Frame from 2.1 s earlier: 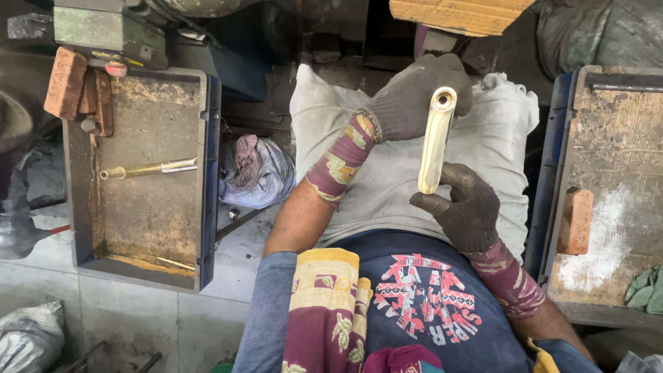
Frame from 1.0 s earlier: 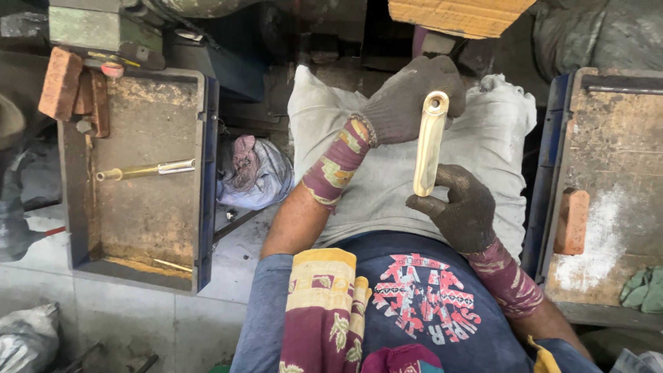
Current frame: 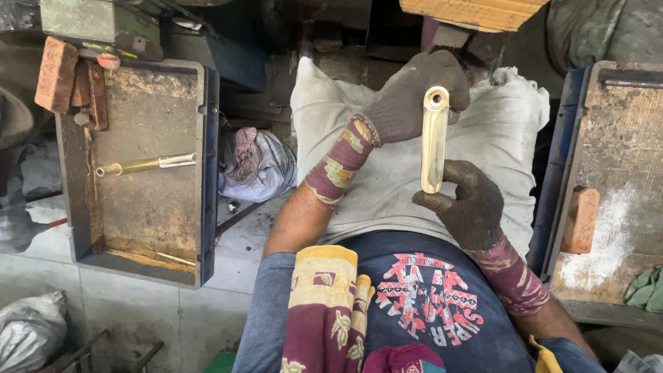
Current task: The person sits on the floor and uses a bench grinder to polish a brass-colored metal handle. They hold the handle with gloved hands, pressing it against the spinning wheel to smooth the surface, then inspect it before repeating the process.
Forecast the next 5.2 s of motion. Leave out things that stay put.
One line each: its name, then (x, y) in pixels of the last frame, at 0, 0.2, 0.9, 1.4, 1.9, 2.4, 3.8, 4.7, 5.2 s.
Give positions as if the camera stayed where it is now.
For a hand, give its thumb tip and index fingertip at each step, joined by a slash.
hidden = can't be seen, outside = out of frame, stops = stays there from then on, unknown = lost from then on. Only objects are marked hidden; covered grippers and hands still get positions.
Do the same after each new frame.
polished brass lever handle: (434, 140) (433, 139) (443, 117) (416, 82) (416, 76) (421, 78) (427, 73) (458, 163) (463, 164)
left hand: (456, 117)/(454, 108) (461, 116)/(457, 106) (416, 120)/(427, 98) (402, 92)/(402, 73) (406, 81)/(404, 72) (415, 81)/(406, 78) (424, 70)/(415, 68) (475, 214)/(453, 183) (480, 217)/(455, 187)
right hand: (414, 198)/(434, 170) (415, 198)/(434, 170) (476, 125)/(478, 108) (434, 86)/(423, 77) (428, 85)/(418, 83) (422, 95)/(425, 93) (432, 85)/(422, 91) (454, 125)/(452, 103) (456, 128)/(454, 103)

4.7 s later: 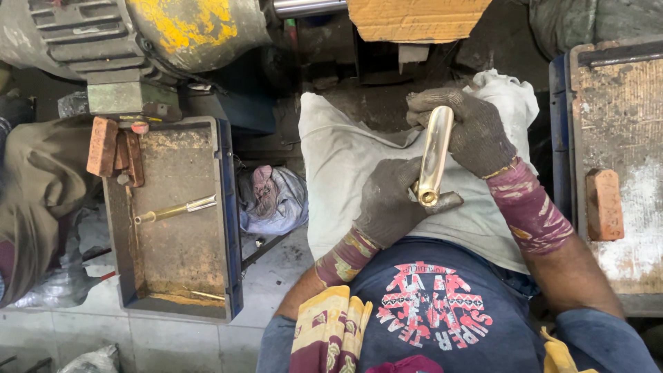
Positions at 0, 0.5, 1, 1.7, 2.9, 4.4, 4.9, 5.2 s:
polished brass lever handle: (435, 155) (445, 149) (459, 145) (537, 155) outside hidden hidden hidden
left hand: (459, 200)/(432, 174) (465, 202)/(436, 178) (471, 203)/(442, 178) (502, 213)/(486, 171) (406, 159)/(406, 145) unknown
right hand: (427, 123)/(419, 104) (429, 125)/(421, 103) (430, 124)/(428, 101) (463, 126)/(464, 119) (538, 204)/(554, 182) outside outside outside

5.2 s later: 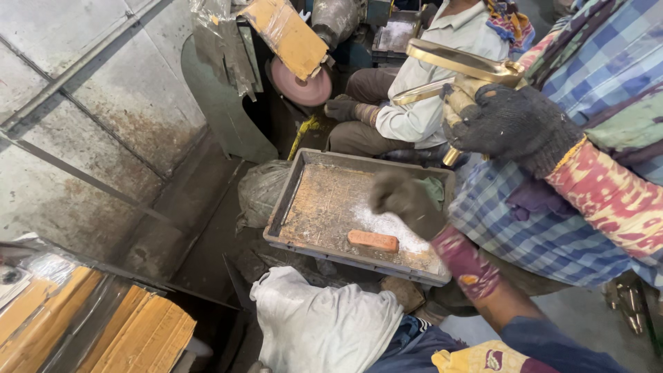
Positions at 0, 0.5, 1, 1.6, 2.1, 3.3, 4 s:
right hand: (380, 206)/(376, 198) (307, 354)/(293, 323) (309, 355)/(294, 326) (308, 353)/(294, 325) (307, 354)/(292, 326) (305, 348)/(291, 321) (298, 346)/(285, 318)

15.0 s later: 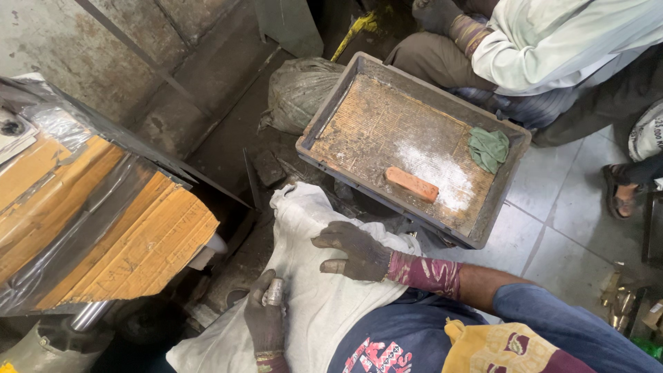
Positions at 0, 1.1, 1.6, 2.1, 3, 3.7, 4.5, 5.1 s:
brass L-shaped lever handle: hidden hidden hidden outside outside outside (211, 324) (264, 269)
left hand: (277, 282)/(274, 274) (280, 282)/(275, 275) (284, 273)/(278, 261) (282, 287)/(263, 275) outside outside (175, 358)/(177, 334) (229, 281)/(247, 258)
right hand: (325, 271)/(316, 242) (326, 272)/(317, 243) (333, 249)/(324, 223) (308, 288)/(289, 273) (298, 263)/(290, 244) (298, 254)/(289, 234) (299, 308)/(280, 299) (312, 298)/(295, 270)

